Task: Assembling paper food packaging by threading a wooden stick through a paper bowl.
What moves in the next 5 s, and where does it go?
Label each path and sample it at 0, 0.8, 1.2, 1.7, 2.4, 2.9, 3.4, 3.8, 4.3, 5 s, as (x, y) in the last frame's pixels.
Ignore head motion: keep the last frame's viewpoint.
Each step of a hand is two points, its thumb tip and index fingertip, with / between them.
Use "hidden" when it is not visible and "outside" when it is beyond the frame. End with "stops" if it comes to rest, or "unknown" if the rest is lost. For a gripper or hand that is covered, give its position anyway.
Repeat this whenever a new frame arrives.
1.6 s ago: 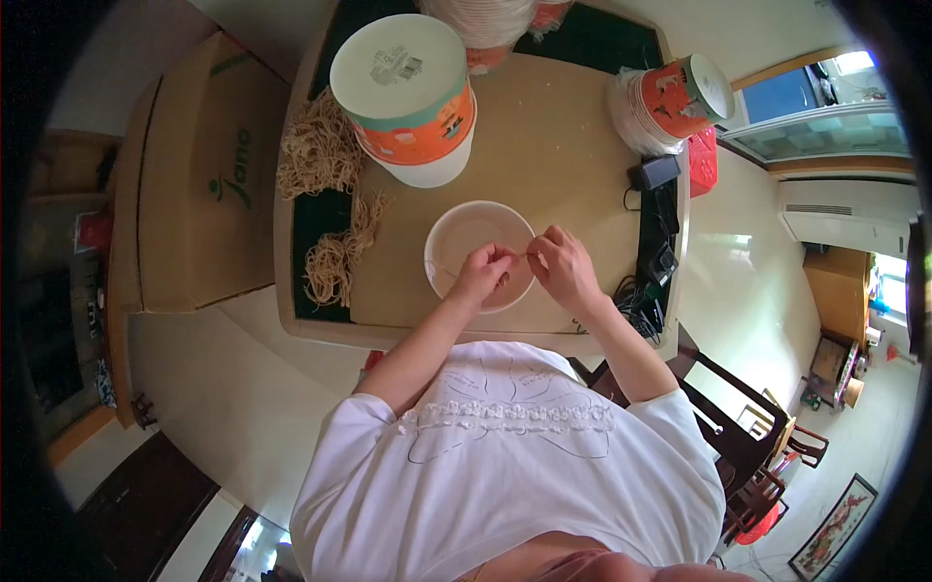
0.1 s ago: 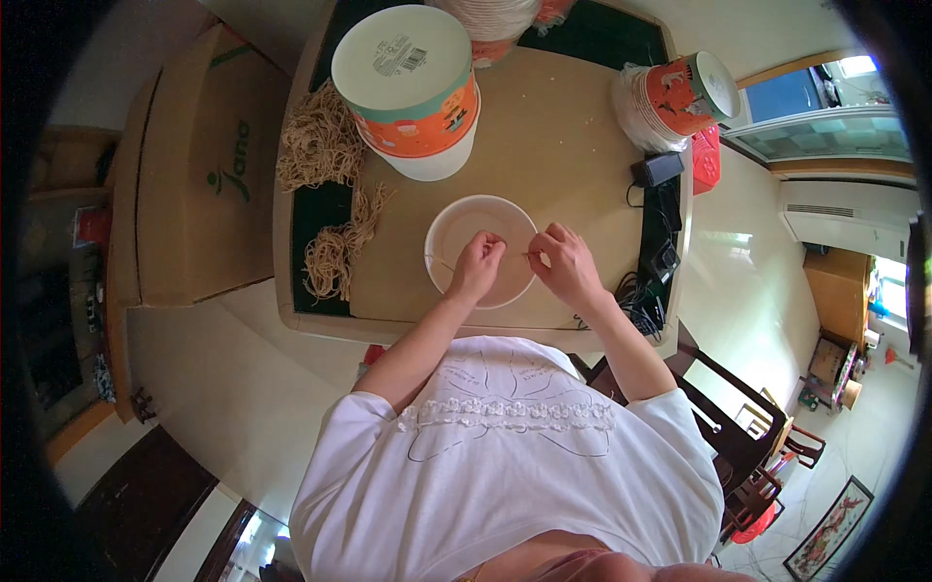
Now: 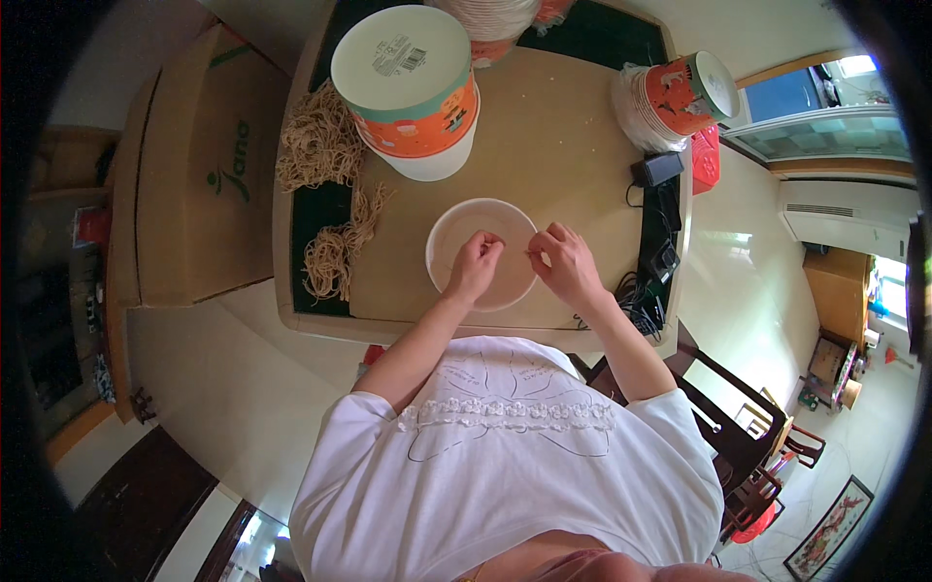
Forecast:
left hand: (500, 243)/(498, 244) (521, 255)/(522, 256) (526, 254)/(529, 266) (524, 265)/(524, 262) (517, 262)/(511, 258) (513, 256)/(508, 254) (529, 263)/(524, 258) (516, 258)/(511, 256) (527, 255)/(524, 250) (525, 260)/(525, 256)

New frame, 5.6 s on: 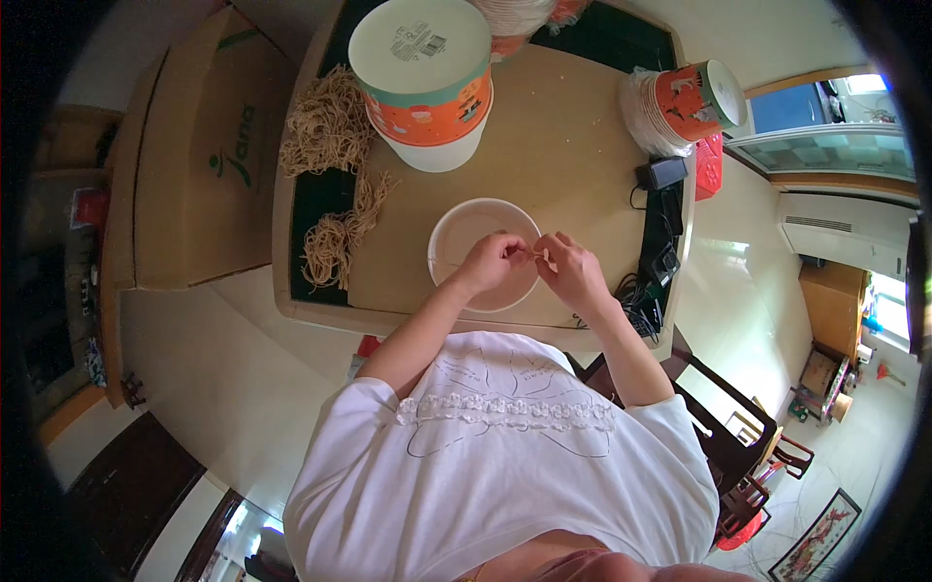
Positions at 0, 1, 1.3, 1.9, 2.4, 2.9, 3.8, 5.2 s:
orange paper bucket with white inside: (485, 255) (494, 244) (494, 245) (496, 245) (497, 246) (497, 244) (501, 245) (504, 250)
tan twine handle string: (524, 252) (465, 253) (466, 256) (468, 254) (469, 254) (468, 255) (472, 256) (474, 260)
left hand: (527, 257)/(528, 256) (533, 259)/(530, 255) (539, 263)/(534, 258) (539, 262)/(534, 258) (534, 262)/(534, 256) (537, 259)/(537, 256) (540, 269)/(541, 261) (545, 269)/(545, 264)

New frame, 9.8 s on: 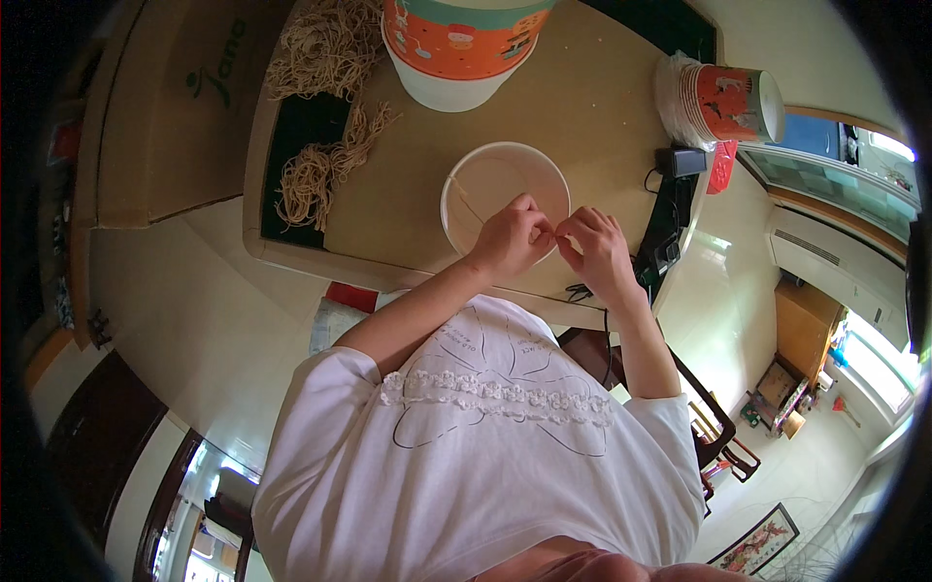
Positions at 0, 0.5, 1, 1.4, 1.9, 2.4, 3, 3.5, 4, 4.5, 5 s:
left hand: (552, 239)/(545, 232) (552, 239)/(544, 233) (552, 239)/(546, 232) (551, 238)/(546, 230) (552, 235)/(548, 228) (552, 237)/(548, 230) (550, 236)/(545, 230) (550, 237)/(544, 230) (549, 234)/(545, 227) (532, 228)/(528, 223) (523, 223)/(521, 225)

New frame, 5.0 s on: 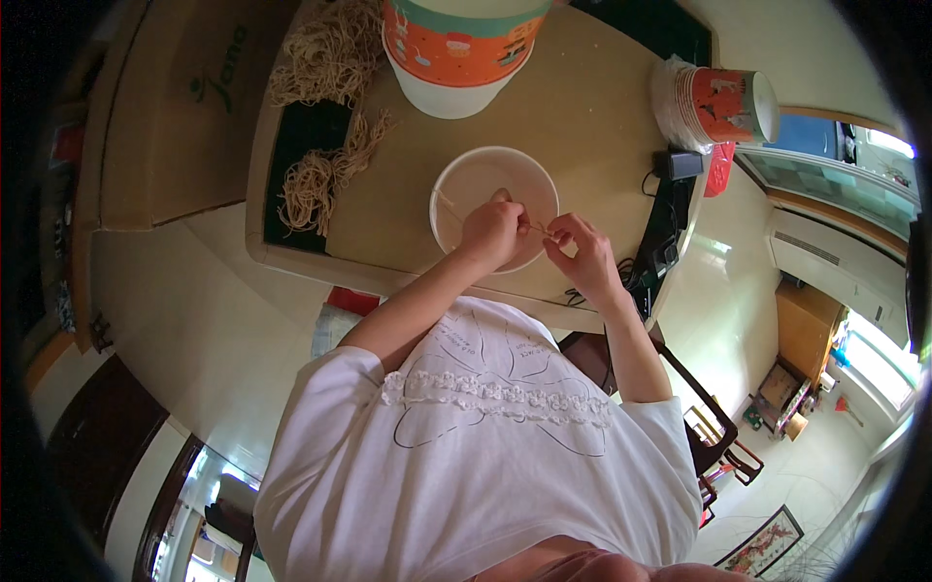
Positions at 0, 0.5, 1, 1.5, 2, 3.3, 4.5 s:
orange paper bucket with white inside: (494, 210) (490, 208) (483, 207) (494, 215) (572, 260) (572, 260) (485, 214)
tan twine handle string: (460, 218) (457, 216) (453, 213) (522, 227) (544, 287) (544, 287) (464, 217)
left hand: (522, 227)/(520, 229) (523, 224)/(523, 213) (524, 226)/(523, 222) (519, 231)/(528, 217) (757, 572)/outside unknown
right hand: (550, 243)/(555, 230) (535, 238)/(556, 225) (527, 235)/(547, 222) (543, 238)/(563, 222) outside unknown

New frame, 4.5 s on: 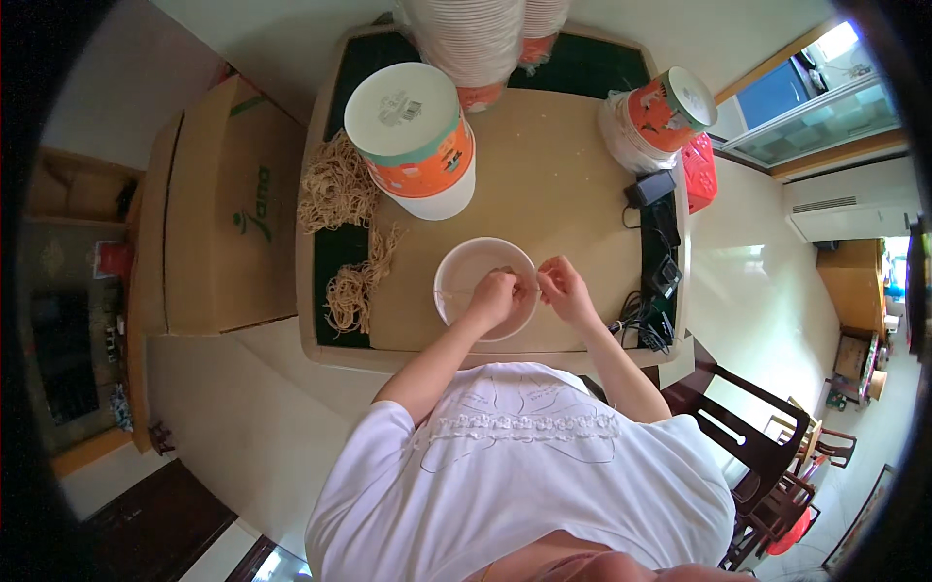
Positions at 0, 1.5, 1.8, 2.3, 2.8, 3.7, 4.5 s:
orange paper bucket with white inside: (486, 288) (482, 289) (477, 295) (477, 286) (476, 312) (520, 261) (526, 265)
tan twine handle string: (472, 295) (508, 292) (509, 289) (533, 279) (502, 276) (473, 291) (478, 240)
left hand: (526, 290)/(521, 291) (519, 289)/(521, 284) (517, 283)/(515, 282) (542, 296)/(539, 313) (531, 293)/(537, 316) (443, 233)/(480, 236) (455, 237)/(481, 255)
right hand: (537, 278)/(541, 273) (523, 299)/(536, 284) (521, 297)/(535, 284) (550, 253)/(534, 254) (532, 249)/(513, 251) (576, 235)/(562, 241) (587, 236)/(572, 238)

